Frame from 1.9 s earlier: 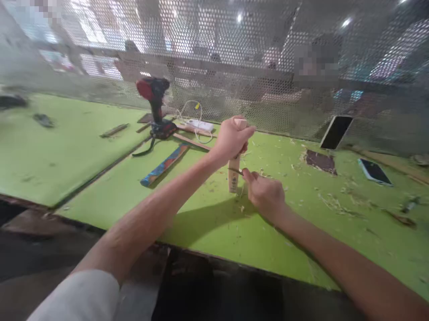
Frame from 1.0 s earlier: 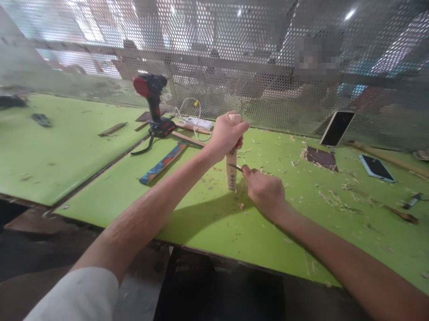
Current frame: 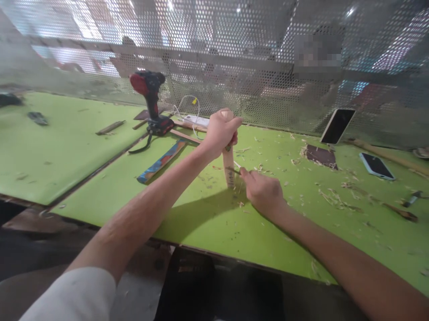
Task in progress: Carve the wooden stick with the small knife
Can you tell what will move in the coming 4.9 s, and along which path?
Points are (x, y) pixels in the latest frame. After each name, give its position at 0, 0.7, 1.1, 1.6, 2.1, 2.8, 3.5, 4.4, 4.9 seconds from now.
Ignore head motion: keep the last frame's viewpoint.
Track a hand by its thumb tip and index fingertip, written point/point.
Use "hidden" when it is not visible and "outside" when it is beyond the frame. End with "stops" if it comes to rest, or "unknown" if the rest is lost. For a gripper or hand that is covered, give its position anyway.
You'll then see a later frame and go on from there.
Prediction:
pale wooden stick with printed characters: (228, 151) (228, 150) (222, 150) (222, 150) (216, 149) (218, 147) (214, 149) stops
small carving knife: (241, 174) (240, 179) (240, 181) (241, 185) (240, 181) (235, 178) (236, 183) (231, 177) (231, 180)
left hand: (243, 120)/(234, 121) (245, 120)/(233, 121) (235, 119)/(224, 121) (233, 119)/(221, 121) (226, 113)/(215, 120) (231, 111)/(217, 118) (224, 116)/(211, 119) (223, 110)/(212, 115) (222, 113)/(210, 117)
right hand: (247, 176)/(240, 173) (248, 181)/(239, 177) (251, 183)/(238, 179) (253, 187)/(240, 181) (243, 182)/(236, 179) (243, 181)/(234, 179) (249, 188)/(234, 179) (236, 180)/(230, 174) (242, 186)/(231, 175)

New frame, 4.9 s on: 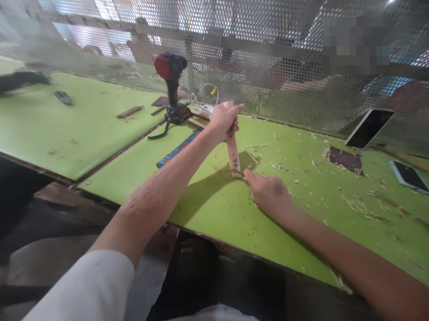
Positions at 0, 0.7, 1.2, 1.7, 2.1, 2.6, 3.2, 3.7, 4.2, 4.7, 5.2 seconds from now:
pale wooden stick with printed characters: (231, 141) (226, 141) (237, 146) (235, 146) (229, 146) (228, 148) (239, 146) stops
small carving knife: (245, 176) (245, 181) (250, 173) (250, 182) (250, 185) (249, 177) (249, 176) (250, 188) (247, 178) (249, 189) (248, 191)
left hand: (245, 105)/(233, 108) (239, 105)/(227, 110) (244, 113)/(236, 114) (244, 116)/(237, 115) (238, 114)/(232, 115) (241, 118)/(231, 118) (260, 112)/(250, 111) (261, 111)/(246, 111) (265, 113)/(250, 112) (261, 114)/(247, 113) (260, 114)/(246, 114)
right hand: (257, 183)/(245, 171) (248, 181)/(242, 178) (258, 179)/(247, 169) (262, 185)/(248, 175) (255, 186)/(247, 182) (250, 178)/(243, 176) (253, 178)/(247, 177) (257, 190)/(249, 185) (255, 182)/(246, 177) (258, 192)/(249, 187) (250, 191)/(245, 191)

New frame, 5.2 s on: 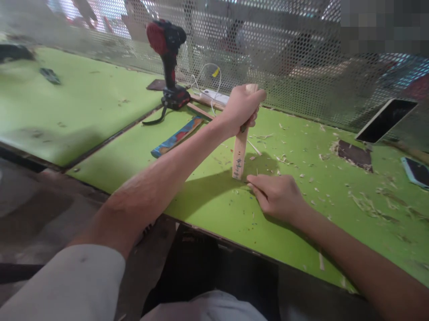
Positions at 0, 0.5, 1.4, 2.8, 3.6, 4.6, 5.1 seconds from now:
pale wooden stick with printed characters: (242, 134) (246, 134) (249, 134) (242, 136) (244, 137) (234, 140) (236, 140)
small carving knife: (250, 185) (252, 167) (251, 164) (249, 184) (251, 172) (260, 170) (261, 170)
left hand: (269, 99)/(253, 98) (279, 97)/(259, 100) (286, 101)/(269, 102) (268, 99)/(256, 96) (264, 102)/(258, 96) (258, 103)/(239, 104) (266, 101)/(242, 103)
right hand: (251, 184)/(247, 184) (255, 172)/(249, 170) (257, 168)/(250, 162) (252, 184)/(246, 181) (256, 175)/(248, 171) (258, 172)/(247, 170) (259, 171)/(248, 169)

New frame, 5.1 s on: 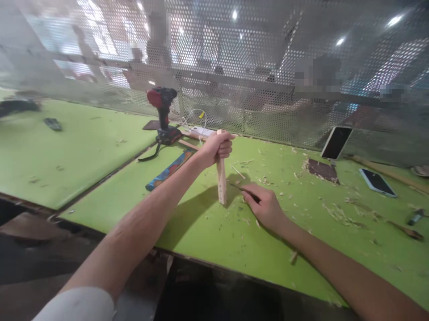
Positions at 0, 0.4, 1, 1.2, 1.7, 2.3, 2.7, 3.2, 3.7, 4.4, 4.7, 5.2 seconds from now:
pale wooden stick with printed characters: (221, 168) (220, 167) (221, 167) (221, 168) (221, 167) (223, 168) (227, 168) (246, 173) (246, 183) (250, 194) (247, 194) (246, 192)
small carving knife: (245, 192) (246, 191) (247, 194) (247, 193) (247, 192) (245, 193) (256, 186) (280, 173) (274, 174) stops
left hand: (240, 137)/(222, 139) (240, 136)/(223, 139) (241, 138)/(224, 139) (241, 138)/(224, 139) (236, 139)/(223, 139) (241, 139)/(228, 138) (246, 135)/(236, 139) (263, 171)/(256, 168) (268, 181)/(263, 182) (273, 197)/(264, 190) (272, 194)/(260, 189) (267, 194)/(258, 187)
right hand: (243, 192)/(235, 191) (242, 193)/(240, 200) (242, 195)/(244, 203) (243, 194)/(244, 203) (243, 193)/(243, 200) (244, 195)/(238, 195) (252, 189)/(246, 189) (272, 173)/(269, 171) (268, 175)/(267, 176) (272, 174)/(266, 179) stops

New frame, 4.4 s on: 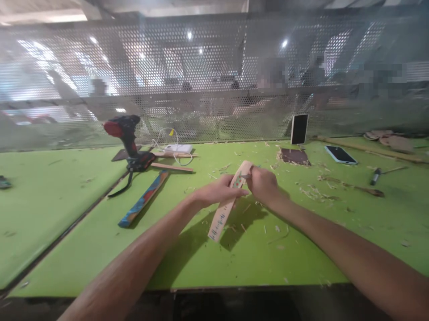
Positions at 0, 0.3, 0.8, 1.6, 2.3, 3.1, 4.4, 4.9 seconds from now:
pale wooden stick with printed characters: (230, 199) (227, 199) (227, 197) (227, 198) (231, 202) (235, 204) (230, 208) (231, 187)
small carving knife: (249, 177) (249, 174) (251, 174) (246, 181) (247, 184) hidden (265, 167) (264, 164)
left hand: (251, 196)/(242, 191) (249, 193)/(239, 191) (246, 194)/(237, 189) (246, 189)/(238, 188) (252, 192)/(244, 191) (252, 193)/(247, 192) (253, 204)/(245, 197) (246, 184)/(242, 178)
right hand: (249, 173)/(245, 178) (250, 171)/(245, 179) (250, 172)/(247, 180) (248, 179)/(244, 185) (245, 185)/(242, 192) (248, 180)/(247, 186) (264, 171)/(261, 173) (262, 170)/(260, 175)

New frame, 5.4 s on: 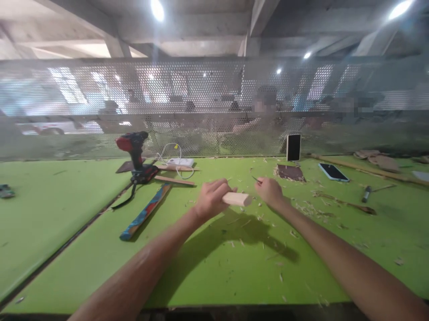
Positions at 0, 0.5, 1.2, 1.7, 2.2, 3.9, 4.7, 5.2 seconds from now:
pale wooden stick with printed characters: (225, 196) (229, 207) (229, 204) (229, 207) (216, 190) hidden (235, 185) (237, 188)
small carving knife: (259, 181) (255, 182) (253, 183) (252, 184) (252, 185) (246, 187) (243, 184) (247, 182)
left hand: (237, 191)/(226, 197) (243, 198)/(230, 203) (243, 200)/(235, 204) (240, 203)/(237, 208) (222, 168)/(217, 177) unknown
right hand: (258, 183)/(255, 190) (254, 184)/(252, 192) (252, 185)/(252, 193) (252, 186)/(250, 193) (251, 187)/(252, 195) (238, 184)/(241, 192) (245, 186)/(245, 193) (250, 183)/(247, 187)

